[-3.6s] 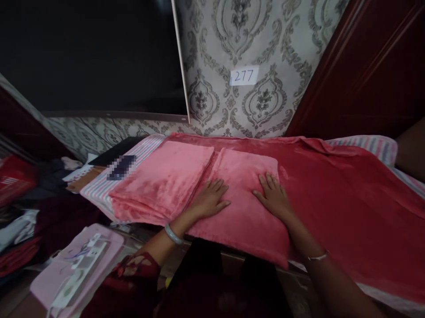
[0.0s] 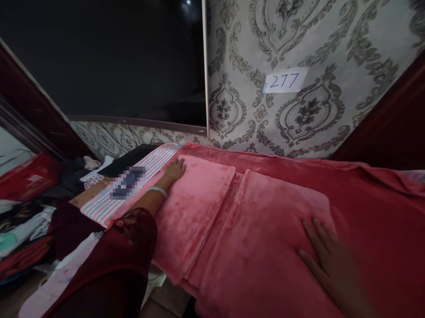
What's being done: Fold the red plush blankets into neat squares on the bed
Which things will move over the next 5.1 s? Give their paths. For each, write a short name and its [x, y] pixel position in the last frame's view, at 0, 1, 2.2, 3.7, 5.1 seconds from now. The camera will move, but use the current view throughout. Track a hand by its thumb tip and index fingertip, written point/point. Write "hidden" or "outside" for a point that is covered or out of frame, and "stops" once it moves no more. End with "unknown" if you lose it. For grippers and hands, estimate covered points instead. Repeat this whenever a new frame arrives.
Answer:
pink-red plush blanket: [226, 225] [218, 232] [221, 229] [211, 227] [192, 242]
left hand: [184, 166]/[183, 161] [224, 276]/[230, 246] [127, 230]/[129, 223] [191, 251]/[192, 232] [134, 277]/[139, 295]
right hand: [300, 249]/[304, 221] [217, 203]/[218, 186] [208, 209]/[204, 200] [224, 165]/[225, 167] [167, 244]/[177, 249]

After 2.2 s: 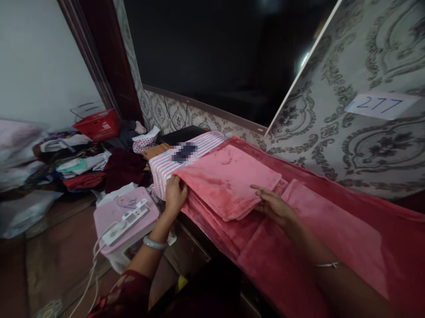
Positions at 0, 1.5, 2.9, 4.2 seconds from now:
pink-red plush blanket: [266, 212] [250, 209] [255, 207] [244, 199]
left hand: [185, 184]/[186, 180] [233, 218]/[239, 204] [212, 211]/[208, 225] [189, 174]/[188, 169]
right hand: [254, 193]/[251, 185] [272, 163]/[273, 166] [230, 202]/[234, 209] [242, 154]/[244, 154]

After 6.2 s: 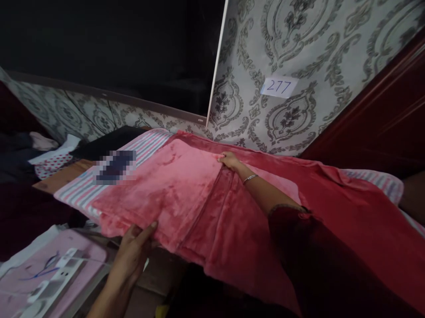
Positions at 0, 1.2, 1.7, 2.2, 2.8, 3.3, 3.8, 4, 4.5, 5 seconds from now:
pink-red plush blanket: [199, 208] [202, 204] [208, 205] [209, 205] [208, 205] [208, 202] [213, 201] [212, 205] [209, 207] [222, 218]
left hand: [162, 222]/[158, 219] [193, 216]/[194, 196] [196, 214]/[196, 194] [199, 218]/[198, 198] [191, 223]/[196, 207] [190, 224]/[195, 216] [200, 225]/[200, 201] [164, 190]/[163, 181] unknown
right hand: [214, 161]/[218, 159] [204, 169]/[203, 160] [235, 172]/[238, 162] [234, 174]/[235, 165] [226, 164]/[223, 153] [225, 160]/[215, 157] [199, 175]/[200, 163] [199, 172]/[201, 161] [193, 194]/[198, 174] [238, 143]/[214, 152]

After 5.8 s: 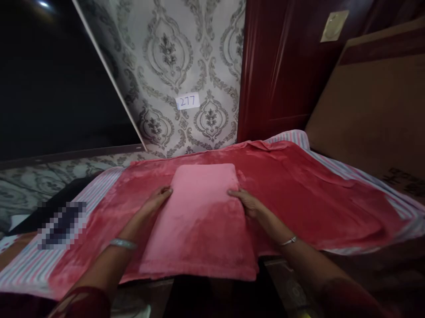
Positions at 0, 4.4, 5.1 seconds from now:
pink-red plush blanket: [203, 216] [212, 195] [209, 198]
right hand: [228, 191]/[222, 192] [267, 200]/[263, 198] [262, 207]/[271, 213]

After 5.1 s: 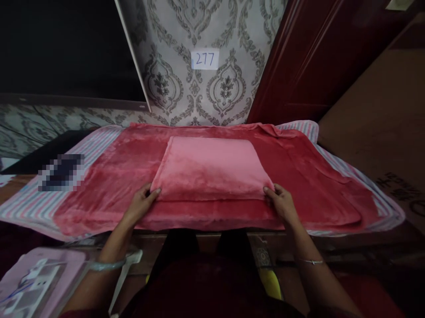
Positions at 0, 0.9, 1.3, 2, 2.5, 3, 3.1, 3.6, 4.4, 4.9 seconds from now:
pink-red plush blanket: [212, 168] [210, 167] [210, 168] [207, 168] [206, 170] [203, 169] [204, 168] [206, 172] stops
left hand: [165, 186]/[160, 190] [202, 167]/[196, 152] [202, 166]/[196, 152] [209, 201]/[216, 180] [208, 202]/[215, 182] [209, 196]/[217, 177] [216, 193]/[224, 175] [232, 204]/[243, 184] [190, 193]/[189, 177] [196, 200]/[191, 181]
right hand: [262, 184]/[268, 190] [217, 166]/[221, 153] [217, 165]/[221, 152] [204, 166]/[197, 157] [206, 152]/[202, 143] [207, 150]/[204, 142] [210, 152]/[207, 143] [230, 150]/[228, 142] [187, 161]/[182, 149] [172, 150]/[171, 144]

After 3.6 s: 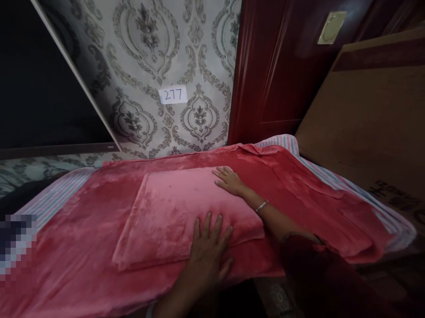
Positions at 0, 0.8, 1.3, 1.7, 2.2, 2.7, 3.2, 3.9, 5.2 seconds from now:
left hand: [224, 256]/[232, 228] [167, 254]/[166, 230] [178, 260]/[169, 235] [177, 259]/[169, 235] [162, 258]/[165, 237] [195, 202]/[202, 190] [191, 180]/[194, 173] [217, 192]/[225, 184] [208, 196]/[211, 182]
right hand: [214, 182]/[211, 171] [164, 207]/[159, 191] [149, 193]/[149, 184] [149, 191]/[150, 183] [161, 227]/[154, 212] [173, 247]/[162, 228] [174, 246]/[162, 226] [205, 239]/[193, 221] [208, 240]/[197, 223]

